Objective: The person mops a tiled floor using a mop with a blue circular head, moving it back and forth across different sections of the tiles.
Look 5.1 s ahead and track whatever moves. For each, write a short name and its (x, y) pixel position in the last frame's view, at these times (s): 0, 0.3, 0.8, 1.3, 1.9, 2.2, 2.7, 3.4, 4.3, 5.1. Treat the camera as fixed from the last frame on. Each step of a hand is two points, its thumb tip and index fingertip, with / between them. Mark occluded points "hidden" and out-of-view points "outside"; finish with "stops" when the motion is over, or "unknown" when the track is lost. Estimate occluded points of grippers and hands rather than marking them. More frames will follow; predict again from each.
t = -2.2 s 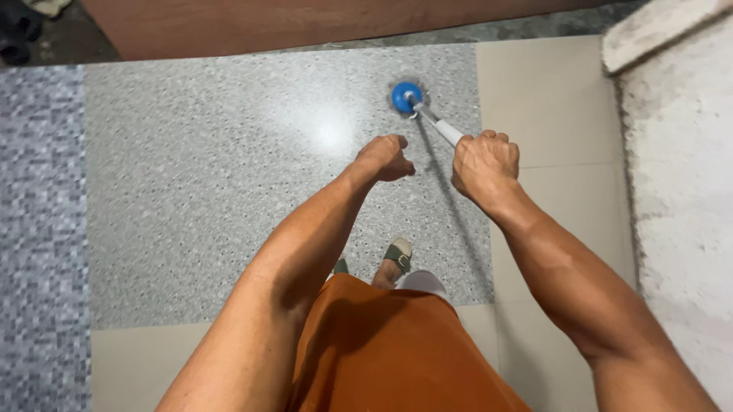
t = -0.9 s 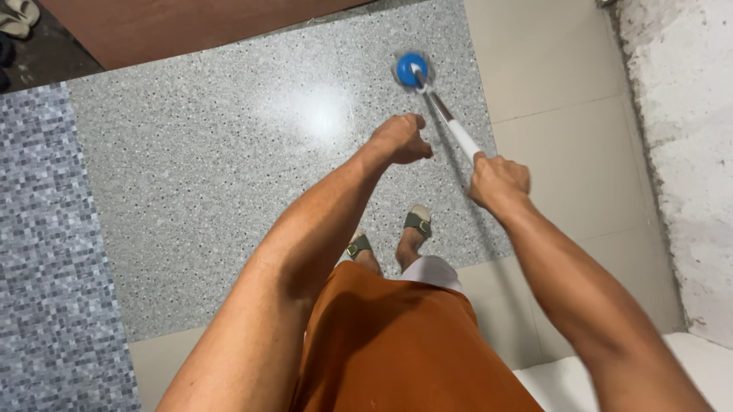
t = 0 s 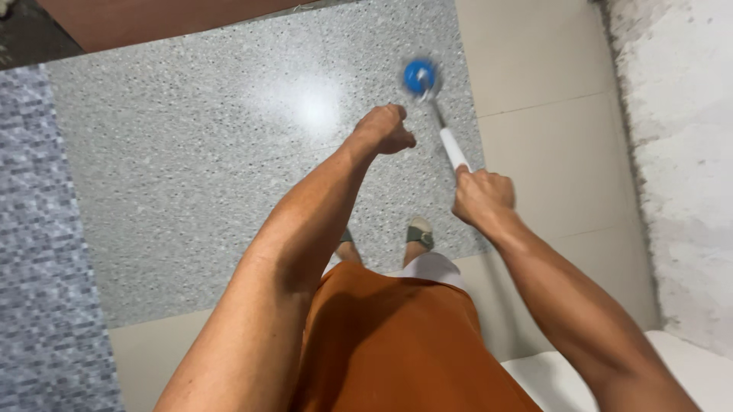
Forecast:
mop with blue circular head: (442, 124) (457, 103) (433, 131) (382, 107) (261, 106) (230, 182) (141, 125) (77, 115) outside outside
left hand: (411, 142)/(400, 123) (441, 143)/(428, 121) (426, 142)/(412, 129) (389, 158)/(373, 148) (286, 176)/(270, 161) (235, 178)/(225, 173) (178, 161)/(161, 155) (125, 145)/(112, 147) outside outside
right hand: (469, 193)/(468, 168) (509, 154)/(503, 138) (499, 181)/(481, 162) (429, 166)/(420, 148) (314, 145)/(308, 129) (285, 189)/(273, 177) (211, 141)/(208, 137) (141, 124)/(136, 120) outside outside

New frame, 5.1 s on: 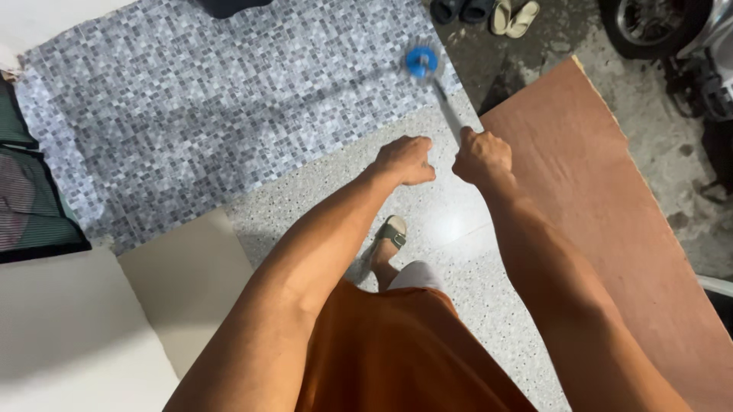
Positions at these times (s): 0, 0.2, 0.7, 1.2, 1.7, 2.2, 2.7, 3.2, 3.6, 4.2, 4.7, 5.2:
mop with blue circular head: (443, 101) (439, 92) (398, 31) (347, 19) outside (255, 97) (246, 68) (136, 112) (111, 106) (54, 59) (24, 91) outside
left hand: (429, 174)/(423, 159) (425, 158)/(418, 143) (395, 96)/(390, 82) (353, 51)/(350, 39) (320, 57)/(319, 47) (306, 142)/(305, 132) (241, 166)/(241, 152) (158, 161)/(163, 152) (123, 170)/(126, 160) (85, 122)/(84, 107) (63, 133)/(65, 124) (15, 177)/(15, 158)
right hand: (459, 157)/(469, 145) (447, 163)/(457, 148) (423, 85)/(427, 75) (368, 82)/(374, 68) (357, 67)/(361, 58) (302, 191)/(307, 176) (274, 137)/(281, 124) (180, 165)/(181, 150) (157, 172)/(162, 153) (124, 106)/(119, 92) (90, 128)/(94, 115) (41, 111)/(25, 96)

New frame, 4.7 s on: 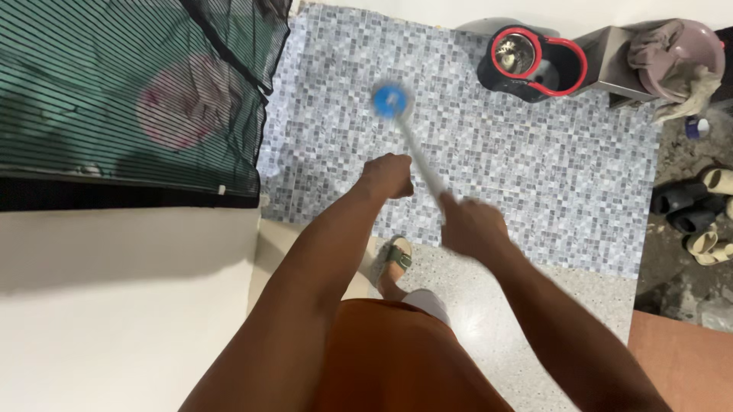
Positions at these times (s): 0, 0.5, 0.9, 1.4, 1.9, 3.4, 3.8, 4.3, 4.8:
mop with blue circular head: (413, 149) (351, 83) (318, 145) (277, 126) (293, 216) (325, 320) (331, 386) (377, 380) (406, 408)
left hand: (404, 190)/(402, 176) (342, 199)/(341, 173) (318, 202)/(320, 189) (280, 216)/(286, 201) (282, 276)/(285, 269) (288, 395)/(293, 374) (289, 396)/(295, 374) outside/(306, 392) outside
right hand: (455, 225)/(452, 204) (390, 152)/(384, 129) (356, 219)/(357, 201) (316, 194)/(314, 170) (332, 281)/(328, 257) (334, 394)/(339, 372) outside outside outside

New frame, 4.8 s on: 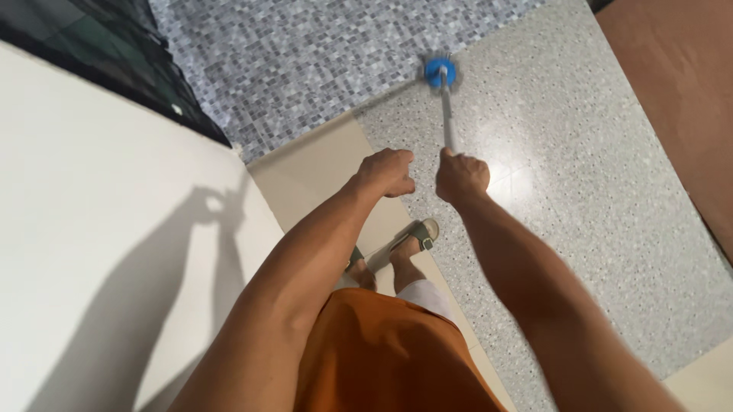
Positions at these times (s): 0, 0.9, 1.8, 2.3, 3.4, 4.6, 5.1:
mop with blue circular head: (447, 112) (537, 73) (567, 14) outside outside (725, 47) outside
left hand: (406, 185)/(405, 168) (483, 120)/(484, 99) outside outside outside outside outside
right hand: (448, 178)/(449, 167) (528, 150)/(524, 143) (546, 77)/(552, 67) (578, 23)/(577, 28) outside/(592, 7) (663, 46)/(660, 56) outside/(715, 13)

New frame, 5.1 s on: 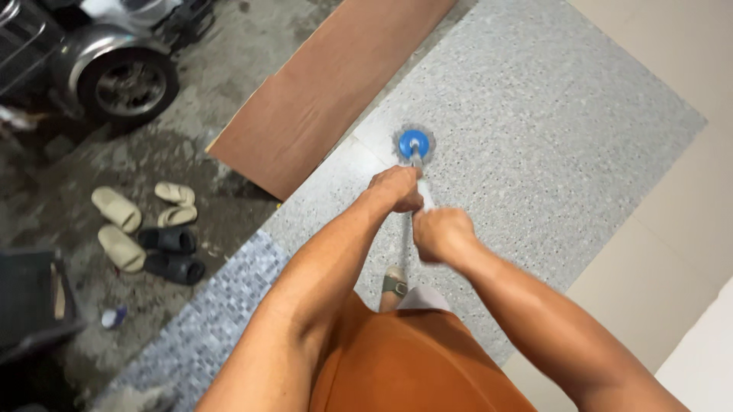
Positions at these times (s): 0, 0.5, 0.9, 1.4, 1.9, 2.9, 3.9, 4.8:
mop with blue circular head: (421, 183) (423, 148) (444, 144) (455, 126) (494, 101) (527, 93) (558, 83) (651, 85)
left hand: (414, 204)/(415, 185) (385, 175)/(389, 161) (397, 176)/(406, 158) (405, 197)/(437, 143) (477, 156)/(500, 121) (500, 153)/(507, 141) (516, 138)/(520, 134) (615, 139)/(616, 128)
right hand: (431, 239)/(431, 230) (418, 208)/(421, 196) (433, 211)/(437, 200) (433, 173)/(448, 160) (481, 156)/(476, 136) (551, 149)/(557, 134) (606, 100)/(612, 90) (730, 134)/(728, 119)

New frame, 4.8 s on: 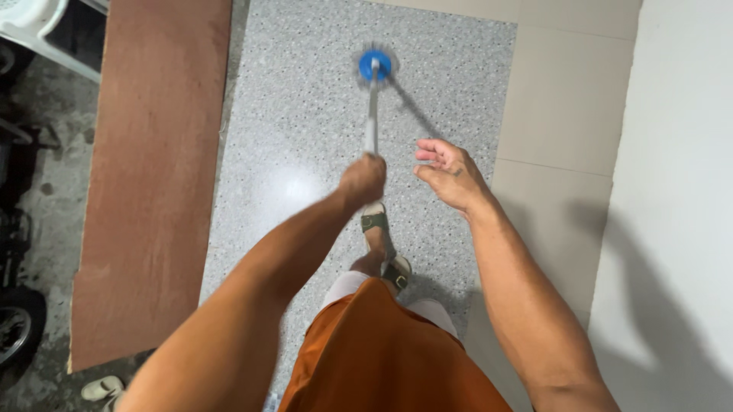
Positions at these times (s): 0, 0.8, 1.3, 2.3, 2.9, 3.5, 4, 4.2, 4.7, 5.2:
mop with blue circular head: (372, 111) (406, 58) (461, 62) (535, 58) (582, 40) (607, 19) outside outside outside outside
left hand: (375, 177)/(372, 163) (408, 131)/(409, 123) (464, 138)/(465, 133) (534, 134)/(530, 126) (568, 110)/(568, 97) (601, 83)/(593, 71) (653, 17)/(656, 16) (626, 8)/(606, 5) outside outside
right hand: (417, 170)/(419, 144) (435, 98)/(436, 78) (522, 110)/(514, 88) (607, 97)/(600, 77) (623, 87)/(617, 66) (658, 44)/(640, 53) (656, 18)/(648, 13) (671, 11)/(665, 2) outside outside

